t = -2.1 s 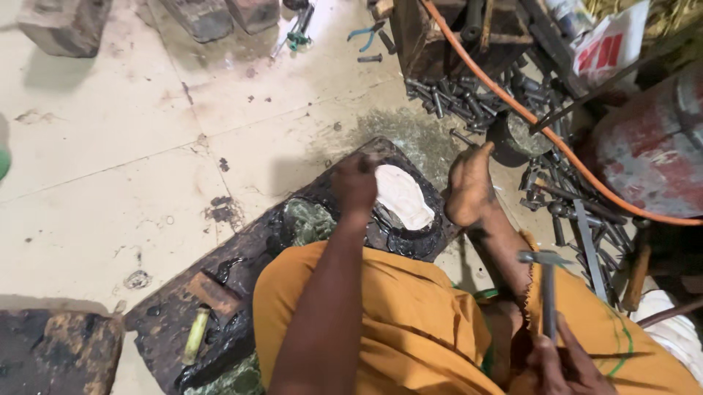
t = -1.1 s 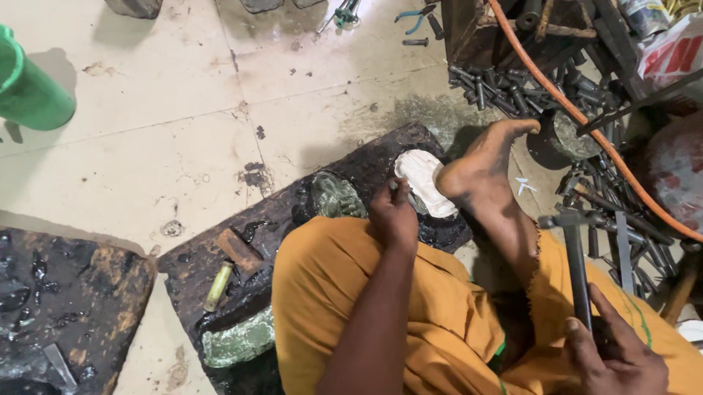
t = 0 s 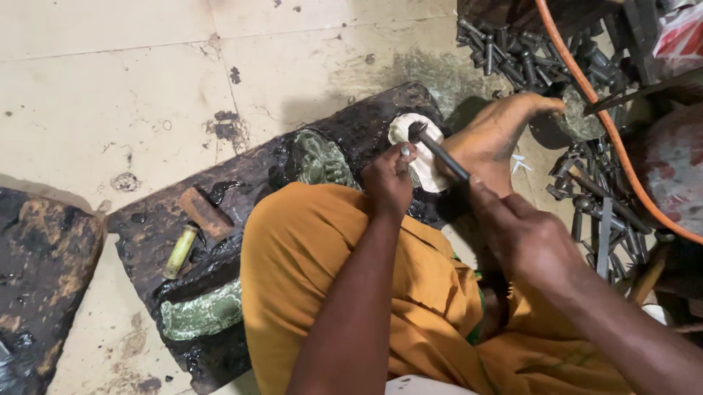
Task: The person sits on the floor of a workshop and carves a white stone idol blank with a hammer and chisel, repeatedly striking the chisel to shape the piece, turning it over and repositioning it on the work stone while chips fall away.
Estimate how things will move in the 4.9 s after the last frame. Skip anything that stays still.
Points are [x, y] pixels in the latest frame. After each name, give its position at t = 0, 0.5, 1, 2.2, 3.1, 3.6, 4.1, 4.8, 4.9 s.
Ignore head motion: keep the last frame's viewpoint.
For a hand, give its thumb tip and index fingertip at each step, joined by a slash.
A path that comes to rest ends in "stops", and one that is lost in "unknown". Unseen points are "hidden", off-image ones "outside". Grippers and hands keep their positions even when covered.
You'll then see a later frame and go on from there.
small metal hammer: [442, 155] [435, 173] [452, 175] [454, 184] [454, 193] [489, 210] [475, 204] [456, 191] [468, 195]
thin steel chisel: [404, 155] [410, 160] [416, 164] [420, 173] stops
left hand: [406, 154]/[411, 145] [410, 160]/[413, 146] [414, 166]/[419, 156] [421, 175]/[427, 163] [416, 174]/[423, 165] [416, 178]/[426, 169] [419, 180]/[425, 170] [422, 178]/[427, 172] [425, 178]/[427, 174]
right hand: [495, 231]/[481, 185] [500, 237]/[483, 197] [504, 244]/[490, 206] [510, 255]/[499, 224] [499, 266]/[496, 229] [503, 263]/[502, 231] [501, 269]/[499, 240] [505, 271]/[495, 230] [503, 269]/[496, 229]

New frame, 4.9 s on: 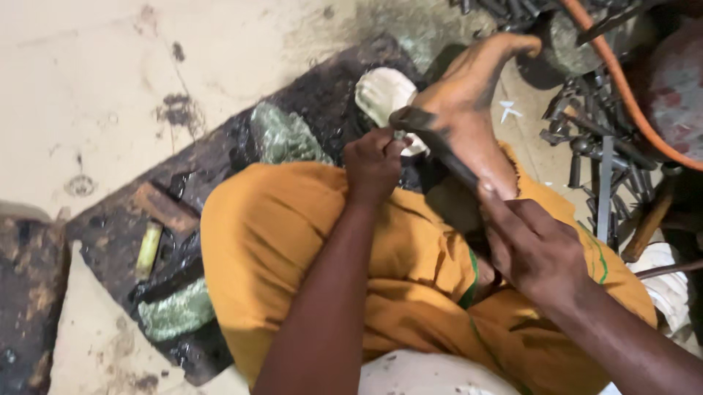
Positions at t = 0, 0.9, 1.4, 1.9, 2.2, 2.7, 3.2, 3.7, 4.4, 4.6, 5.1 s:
small metal hammer: [444, 151] [472, 190] [519, 217] [507, 150] [483, 113] [437, 153] [500, 156] [453, 147] [465, 162] [470, 147] [458, 158]
thin steel chisel: [399, 136] outside [288, 107] [382, 135] [398, 133] [403, 137] [402, 137] [399, 142] stops
left hand: [400, 138]/[402, 134] outside [304, 93]/[308, 89] [386, 131]/[391, 123] [399, 130]/[408, 131] [399, 144]/[409, 143] [396, 146]/[403, 138] [405, 142]/[402, 140] [399, 149]/[400, 143] stops
right hand: [489, 227]/[476, 185] [473, 255]/[485, 226] [510, 270]/[531, 243] [529, 225]/[537, 181] [522, 213]/[527, 164] [506, 233]/[496, 192] [517, 224]/[517, 187] [511, 227]/[505, 190] [524, 233]/[517, 192] [525, 232]/[518, 193] [522, 241]/[517, 197]

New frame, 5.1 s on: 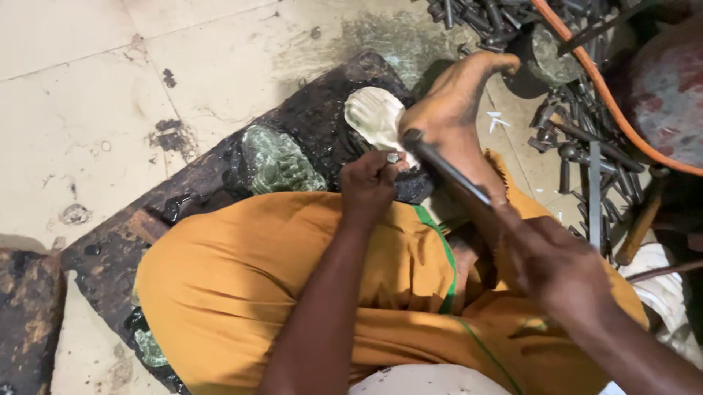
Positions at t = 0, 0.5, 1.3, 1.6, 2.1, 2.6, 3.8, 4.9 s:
small metal hammer: [448, 170] [470, 152] [495, 190] [479, 187] [478, 165] [545, 144] [324, 113] [382, 137]
thin steel chisel: [391, 159] [380, 153] [392, 165] [394, 165] [376, 151] [309, 110] [348, 129] [359, 147]
left hand: [390, 160]/[391, 156] [384, 153]/[391, 144] [386, 177]/[399, 158] [385, 176]/[395, 157] [375, 152]/[375, 149] [324, 100]/[326, 101] [355, 127]/[357, 121] [362, 133]/[368, 126]
right hand: [514, 250]/[507, 207] [525, 240]/[526, 200] [517, 244]/[517, 216] [504, 245]/[499, 215] [518, 236]/[526, 205] [536, 216]/[551, 176] [445, 165]/[371, 116] [505, 182]/[452, 146]

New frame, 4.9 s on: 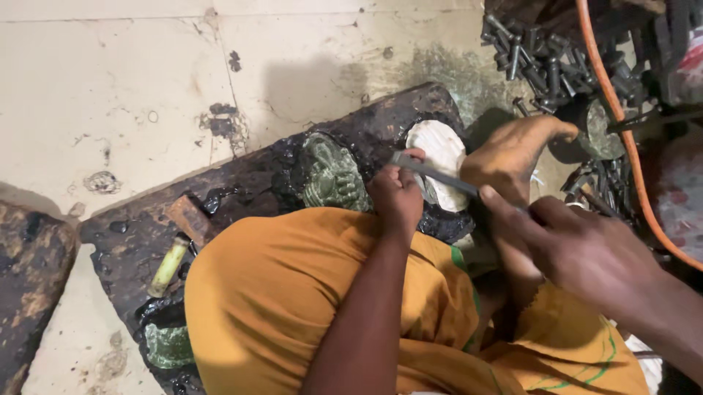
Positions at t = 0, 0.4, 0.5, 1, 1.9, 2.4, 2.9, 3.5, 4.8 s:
small metal hammer: [436, 176] [452, 170] [460, 189] [453, 189] [474, 212] [474, 216] [465, 206] [480, 241] hidden
thin steel chisel: [403, 176] [411, 167] [411, 177] hidden hidden hidden hidden hidden [51, 287]
left hand: [410, 164]/[417, 158] [412, 170]/[416, 162] [413, 173]/[416, 165] [413, 178]/[424, 162] [419, 180]/[431, 171] [418, 189]/[428, 173] [423, 189]/[431, 179] [427, 198]/[440, 190] [84, 275]/[90, 253]
right hand: [552, 250]/[509, 204] [541, 248]/[508, 199] [539, 251]/[513, 206] [542, 265]/[512, 223] [536, 280]/[525, 235] [538, 289]/[528, 247] [531, 293]/[524, 246] [530, 297]/[530, 265] unknown

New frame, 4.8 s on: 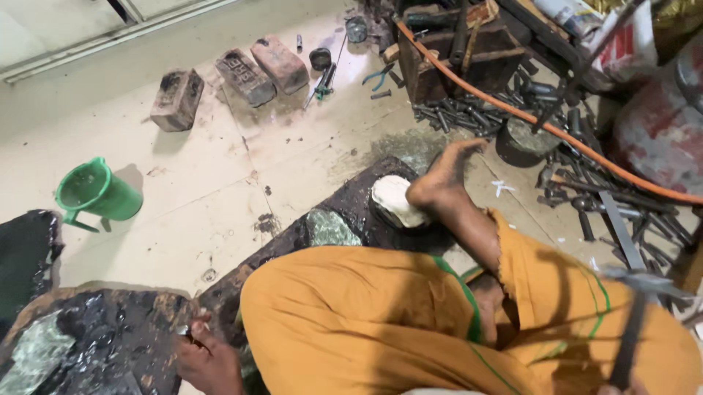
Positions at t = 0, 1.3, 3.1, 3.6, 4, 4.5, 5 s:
small metal hammer: hidden [464, 196] hidden hidden hidden [515, 342] [546, 308]
thin steel chisel: [187, 332] [214, 265] [280, 330] [288, 376] hidden hidden hidden
long pitch-coated work board with mounted idol pieces: [313, 258] [316, 231] [321, 247] stops
left hand: [201, 323]/[204, 313] [217, 258]/[219, 257] [279, 345]/[279, 333] [288, 386]/[279, 377] [152, 364]/[150, 348] [212, 329]/[207, 317] [181, 316]/[179, 311]

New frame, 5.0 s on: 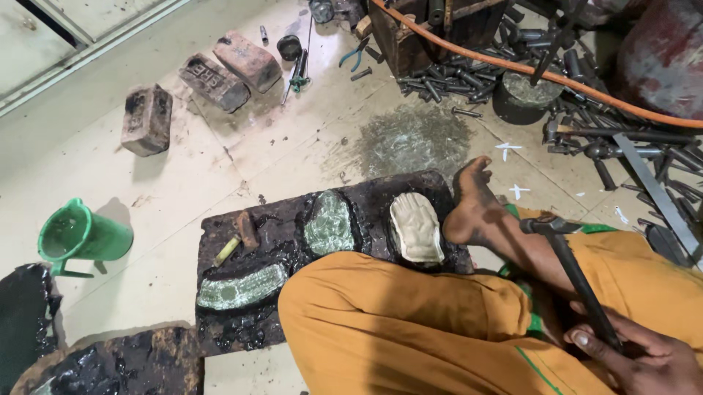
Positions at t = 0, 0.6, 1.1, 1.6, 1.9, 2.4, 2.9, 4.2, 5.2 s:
small metal hammer: [573, 272] [589, 241] [584, 222] [450, 171] [439, 150] [436, 149] [444, 178] [445, 201] [485, 179]
thin steel chisel: hidden [317, 209] [392, 183] [402, 188] [406, 188] [407, 193] [407, 197] [409, 208] [378, 194]
left hand: [191, 351]/[188, 346] [328, 224]/[326, 218] [403, 180]/[405, 180] [412, 188]/[411, 185] [416, 190]/[415, 186] [415, 195]/[414, 189] [416, 202]/[415, 195] [419, 211]/[418, 204] [387, 194]/[384, 190]
right hand: [583, 335]/[582, 313] [607, 303]/[602, 286] [604, 273]/[599, 251] [487, 206]/[477, 175] [487, 195]/[473, 173] [477, 193]/[468, 165] [487, 219]/[474, 191] [489, 240]/[477, 212] [526, 230]/[523, 198]

